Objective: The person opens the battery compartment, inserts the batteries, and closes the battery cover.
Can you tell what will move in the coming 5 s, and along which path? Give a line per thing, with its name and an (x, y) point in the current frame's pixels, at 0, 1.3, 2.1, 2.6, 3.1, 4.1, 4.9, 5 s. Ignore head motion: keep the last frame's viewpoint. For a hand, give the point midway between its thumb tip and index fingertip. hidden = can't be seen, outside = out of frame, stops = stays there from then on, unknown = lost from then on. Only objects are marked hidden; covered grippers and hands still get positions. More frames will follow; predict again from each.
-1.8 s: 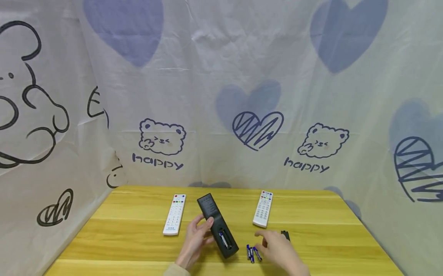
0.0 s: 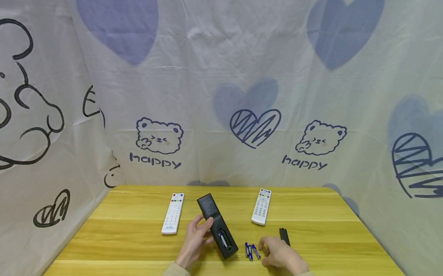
black remote control: (217, 225) (218, 225) (218, 226) (218, 226) (221, 228) (224, 230) stops
blue and silver battery: (256, 251) (251, 244) (239, 241) (231, 241) (230, 242) (231, 244) stops
right hand: (257, 250) (247, 240) (233, 235) (230, 240) (230, 245) (231, 242) (231, 241) (234, 239)

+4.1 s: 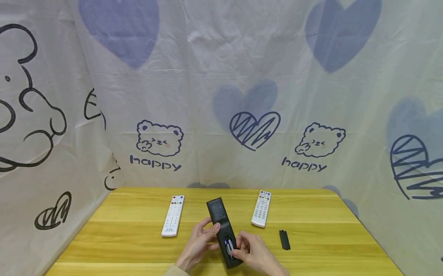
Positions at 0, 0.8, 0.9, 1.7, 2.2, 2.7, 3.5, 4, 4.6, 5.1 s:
black battery cover: (284, 240) (284, 240) (284, 240) hidden hidden hidden (279, 234) (277, 239) (260, 236) (253, 235)
right hand: (231, 244) (231, 243) (234, 241) (266, 225) (272, 224) (273, 226) (272, 228) (268, 223) (257, 222) (250, 220)

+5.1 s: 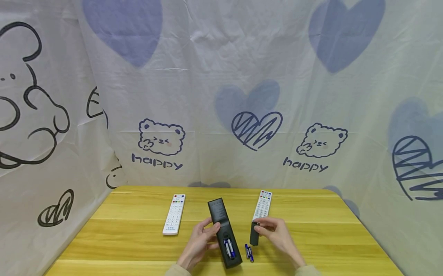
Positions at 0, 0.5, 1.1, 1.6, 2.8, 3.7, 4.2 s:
black remote control: (224, 232) (224, 233) (225, 233) (225, 233) (227, 234) (225, 235) (214, 227)
black battery cover: (254, 234) (242, 236) (233, 242) (231, 247) (231, 251) (229, 250) hidden
right hand: (251, 219) (239, 222) (230, 226) (226, 229) (226, 232) (235, 228) (245, 225)

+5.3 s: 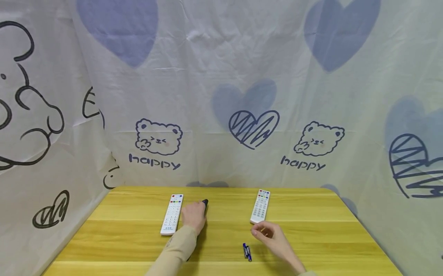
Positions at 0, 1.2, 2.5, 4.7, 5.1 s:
white remote control: (260, 207) (260, 207) (260, 207) (224, 207) (218, 217)
left hand: (203, 209) (205, 215) (256, 216) (220, 212) (219, 207)
right hand: (248, 227) (256, 225) (275, 215) (268, 217) (265, 218)

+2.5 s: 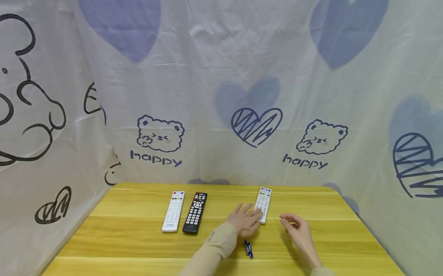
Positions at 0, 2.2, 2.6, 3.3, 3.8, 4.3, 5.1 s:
white remote control: (262, 205) (226, 205) (220, 215) (222, 220) (224, 223) (226, 224) (227, 225)
white battery cover: hidden hidden hidden (225, 235) (229, 237) (231, 239) (232, 241)
left hand: (257, 214) (222, 210) (221, 205) (217, 206) (216, 208) (219, 210) (221, 212)
right hand: (277, 213) (269, 215) (267, 216) (259, 217) (245, 222) (233, 227) (228, 230)

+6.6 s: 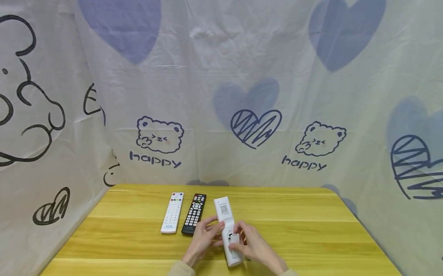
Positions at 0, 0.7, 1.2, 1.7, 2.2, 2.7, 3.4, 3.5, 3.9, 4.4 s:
white battery cover: (235, 243) (237, 242) (246, 239) (251, 238) (260, 239) (269, 239) stops
right hand: (230, 234) (234, 230) (241, 226) (246, 226) (255, 226) (262, 227) (261, 228) (256, 231) (246, 240) (246, 243)

